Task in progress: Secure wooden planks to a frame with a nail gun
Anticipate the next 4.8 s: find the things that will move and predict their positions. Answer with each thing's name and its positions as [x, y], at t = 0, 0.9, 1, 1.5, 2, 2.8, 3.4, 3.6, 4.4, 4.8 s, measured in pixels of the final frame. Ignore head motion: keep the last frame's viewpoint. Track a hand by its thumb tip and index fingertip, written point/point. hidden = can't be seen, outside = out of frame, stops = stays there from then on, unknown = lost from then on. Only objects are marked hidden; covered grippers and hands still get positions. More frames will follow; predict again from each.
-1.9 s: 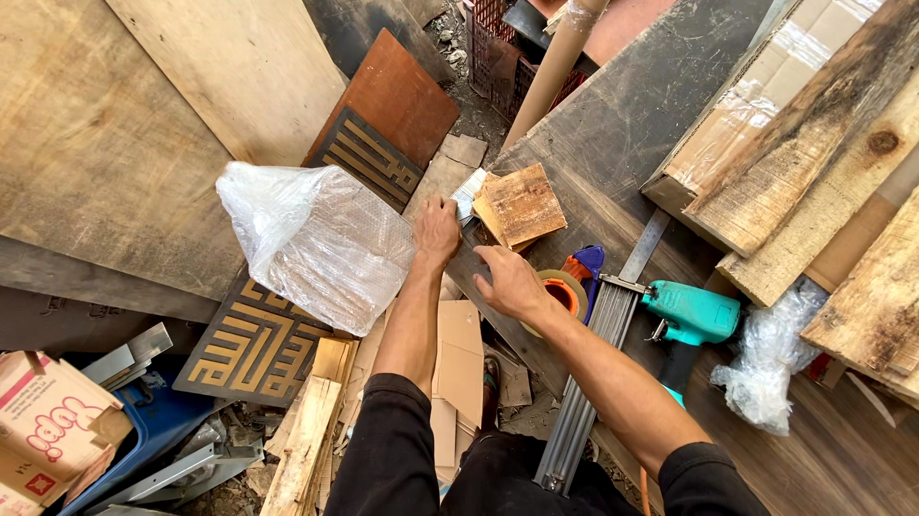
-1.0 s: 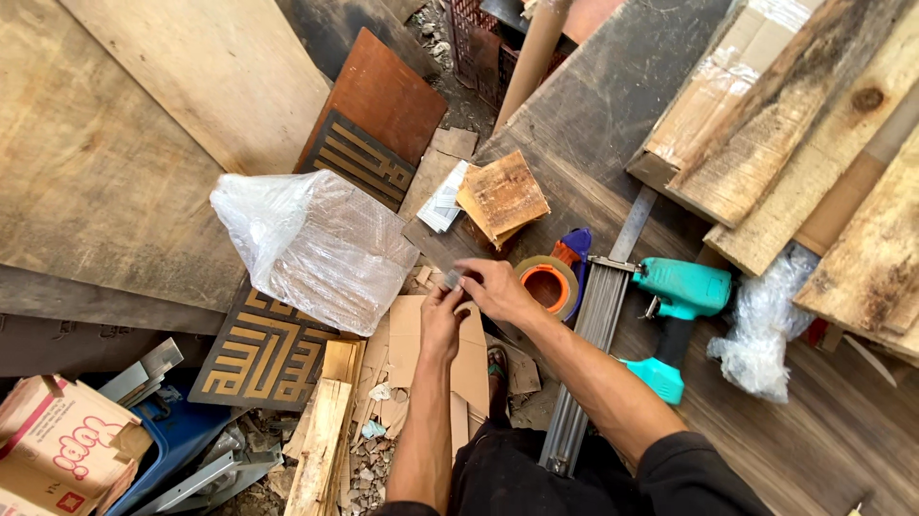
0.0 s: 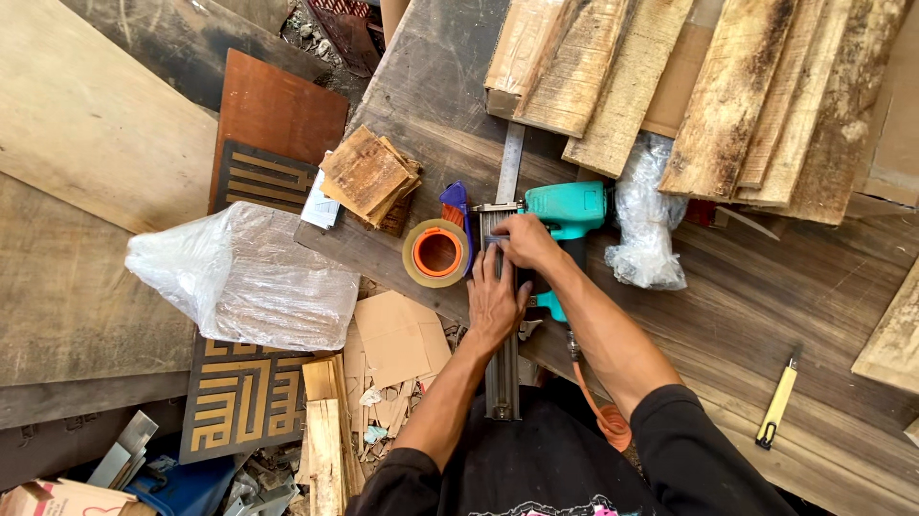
silver strip of nails: [498, 236] [491, 237] [489, 235] [495, 220] [492, 219] hidden hidden hidden hidden hidden
left hand: [527, 283]/[508, 256] [532, 289]/[503, 257] [532, 286]/[504, 253] [515, 268]/[503, 235] [513, 269]/[503, 234] [332, 215]/[316, 199] [337, 211]/[331, 205] [335, 214]/[333, 211] [312, 233]/[312, 232] [430, 278]/[435, 269]
right hand: [499, 240]/[491, 232] [502, 244]/[499, 241] [499, 240]/[499, 241] [514, 250]/[502, 236] [506, 246]/[502, 236] [332, 221]/[325, 210] [333, 214]/[319, 188] [337, 214]/[321, 189] [325, 226]/[314, 194] [451, 269]/[443, 258]

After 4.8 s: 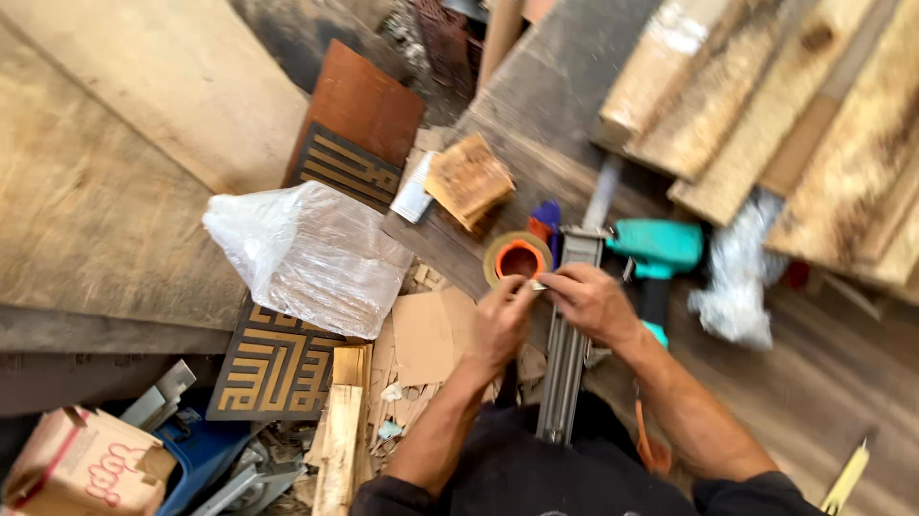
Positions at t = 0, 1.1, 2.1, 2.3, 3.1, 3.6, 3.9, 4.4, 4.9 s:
silver strip of nails: [537, 285] [577, 264] [573, 264] [572, 261] [576, 259] [569, 252] [569, 253] [571, 252] [581, 249]
left hand: [527, 294]/[534, 286] [599, 314]/[583, 279] [595, 323]/[581, 285] [596, 322]/[586, 283] [599, 318]/[582, 275] [604, 319]/[583, 273] [605, 319]/[582, 274] [605, 318]/[579, 273] [591, 307]/[582, 268]
right hand: [547, 289]/[541, 277] [585, 270]/[583, 263] [582, 271]/[585, 268] [585, 269]/[585, 267] [579, 278]/[575, 266] [579, 251]/[579, 249] [579, 259]/[579, 253] [576, 268]/[571, 250] [591, 277]/[585, 259]

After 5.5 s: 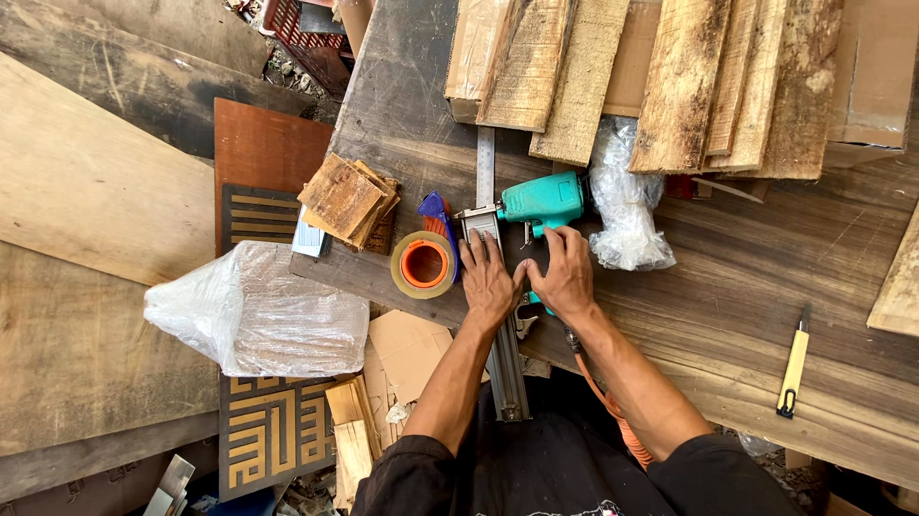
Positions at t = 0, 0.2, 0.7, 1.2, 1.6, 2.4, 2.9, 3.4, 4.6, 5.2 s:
teal pneumatic nail gun: [531, 229] [531, 230] [534, 236] [546, 249] [562, 262] [608, 246] [758, 310] outside outside outside
light yellowish plank: [897, 287] [897, 287] [897, 287] [897, 287] [897, 287] [897, 287] [897, 287] [897, 287] [897, 287] outside
left hand: [527, 266]/[489, 235] [529, 265]/[488, 238] [555, 357]/[512, 288] [548, 453]/[547, 356] [539, 403]/[550, 306] [553, 366]/[589, 310] [663, 324]/[612, 290] [901, 394]/[844, 352] outside outside
right hand: [533, 262]/[546, 229] [542, 267]/[565, 227] [543, 267]/[564, 242] [554, 275]/[578, 246] [575, 282]/[593, 232] [613, 285]/[633, 229] [706, 360]/[722, 319] outside outside outside

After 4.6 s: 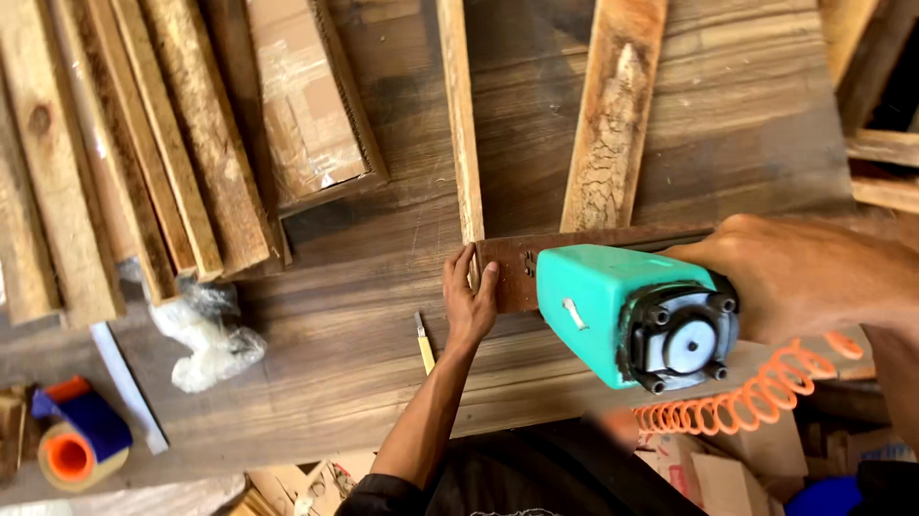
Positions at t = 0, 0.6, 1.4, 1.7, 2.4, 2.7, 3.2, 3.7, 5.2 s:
teal pneumatic nail gun: [632, 312] [563, 235] [552, 236] [552, 249] [603, 234] [608, 248] [595, 265] [543, 297] [557, 250]
dark reddish-brown plank: [661, 247] [661, 247] [661, 247] [661, 247] [679, 273] [679, 270] [670, 253] [671, 253] [671, 291]
light yellowish plank: [459, 107] [463, 123] [465, 124] [463, 123] [464, 128] [459, 132] [453, 132] [454, 136] [449, 159]
left hand: [490, 265]/[471, 244] [489, 266]/[476, 249] [492, 269]/[408, 263] [489, 270]/[407, 260] [491, 308]/[479, 294] [479, 301]/[468, 288] [470, 302]/[463, 289] [468, 303]/[460, 291] [522, 312]/[484, 215]
right hand: [708, 315]/[694, 314] [627, 246]/[627, 234] [618, 252]/[594, 230] [612, 260]/[587, 238] [660, 268]/[670, 249] [652, 290]/[665, 269] [655, 290]/[658, 276] [603, 325]/[612, 305] [594, 293]/[578, 258]

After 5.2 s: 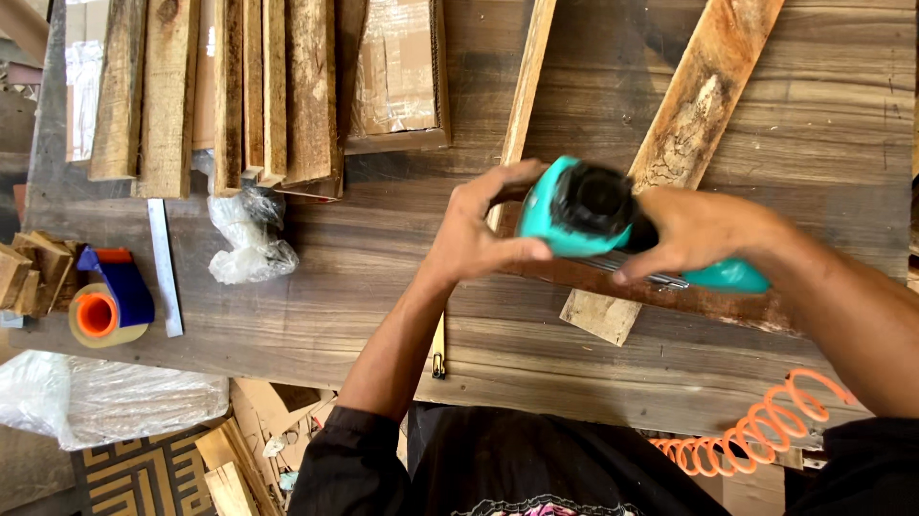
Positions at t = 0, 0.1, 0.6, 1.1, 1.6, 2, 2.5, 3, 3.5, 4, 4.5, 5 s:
teal pneumatic nail gun: [596, 222] [607, 204] [586, 196] [574, 197] [587, 200] [574, 235] [557, 236] [556, 244] [555, 251] [635, 238] [580, 258] [611, 331]
dark reddish-brown plank: [696, 294] [696, 294] [692, 282] [699, 283] [697, 288] [690, 294] [683, 286] [694, 284] [700, 285] [730, 290] [743, 290] [743, 290]
light yellowish plank: [523, 103] [523, 103] [524, 100] [526, 98] [524, 103] [519, 110] [522, 102] [521, 106] [520, 100] [524, 83] [562, 9] [562, 9]
left hand: [550, 261]/[539, 167] [527, 224]/[523, 153] [515, 266]/[487, 230] [519, 270]/[471, 227] [519, 271]/[459, 225] [513, 268]/[455, 227] [514, 271]/[455, 227] [516, 271]/[454, 226] [513, 267]/[476, 231] [509, 260]/[492, 243] [502, 289]/[495, 265] [534, 305]/[576, 296]
right hand: [619, 276]/[612, 245] [629, 268]/[620, 219] [637, 243]/[643, 231] [613, 247]/[619, 235] [621, 253]/[620, 234] [618, 280]/[633, 264] [603, 279]/[603, 259] [599, 284]/[594, 270] [588, 289]/[587, 270] [617, 292]/[626, 297] [555, 307]/[556, 308] [578, 381]/[608, 312]

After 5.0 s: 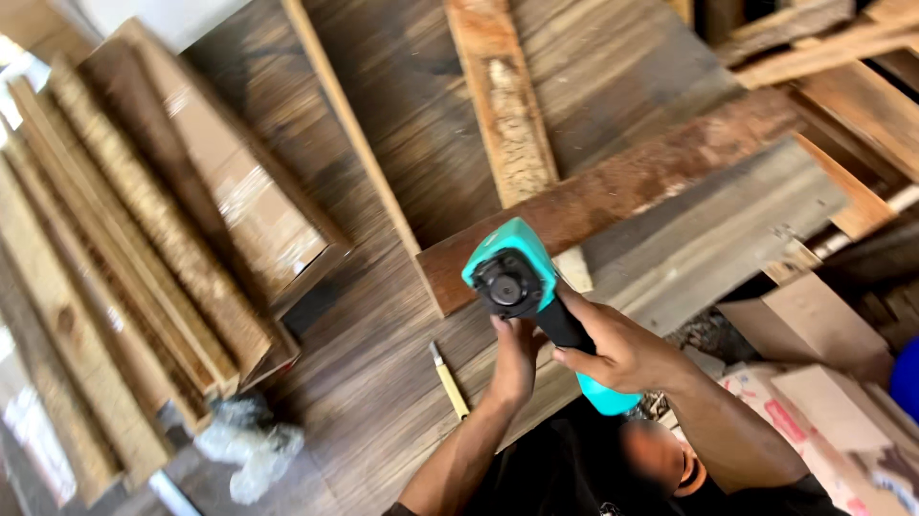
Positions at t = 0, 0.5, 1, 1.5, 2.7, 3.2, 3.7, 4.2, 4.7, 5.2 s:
teal pneumatic nail gun: [531, 297] [744, 210] [801, 189] [784, 184] stops
dark reddish-brown plank: [617, 189] [629, 189] [643, 175] [619, 162] [610, 131] [604, 131] [608, 131] [628, 130] [611, 118] [600, 119]
pale plank with mottled orange and dark patches: [503, 93] [503, 93] [503, 93] [503, 93] [494, 89] [505, 79] [545, 73] [577, 53] outside outside
left hand: [496, 314]/[524, 282] [649, 213]/[616, 206] [630, 229]/[600, 162] [609, 209]/[567, 149] [592, 195]/[561, 134] [594, 195]/[559, 135] [593, 195]/[560, 130] [597, 199]/[566, 133] [588, 188]/[552, 124] [585, 185]/[548, 124]
right hand: [553, 347]/[532, 281] [705, 249]/[731, 204] [750, 217]/[798, 179] [731, 215]/[766, 177] [540, 282]/[564, 225] [540, 289]/[557, 219] [608, 257]/[654, 196] [692, 168]/[705, 154] [688, 98]/[704, 88] [706, 97]/[736, 65]

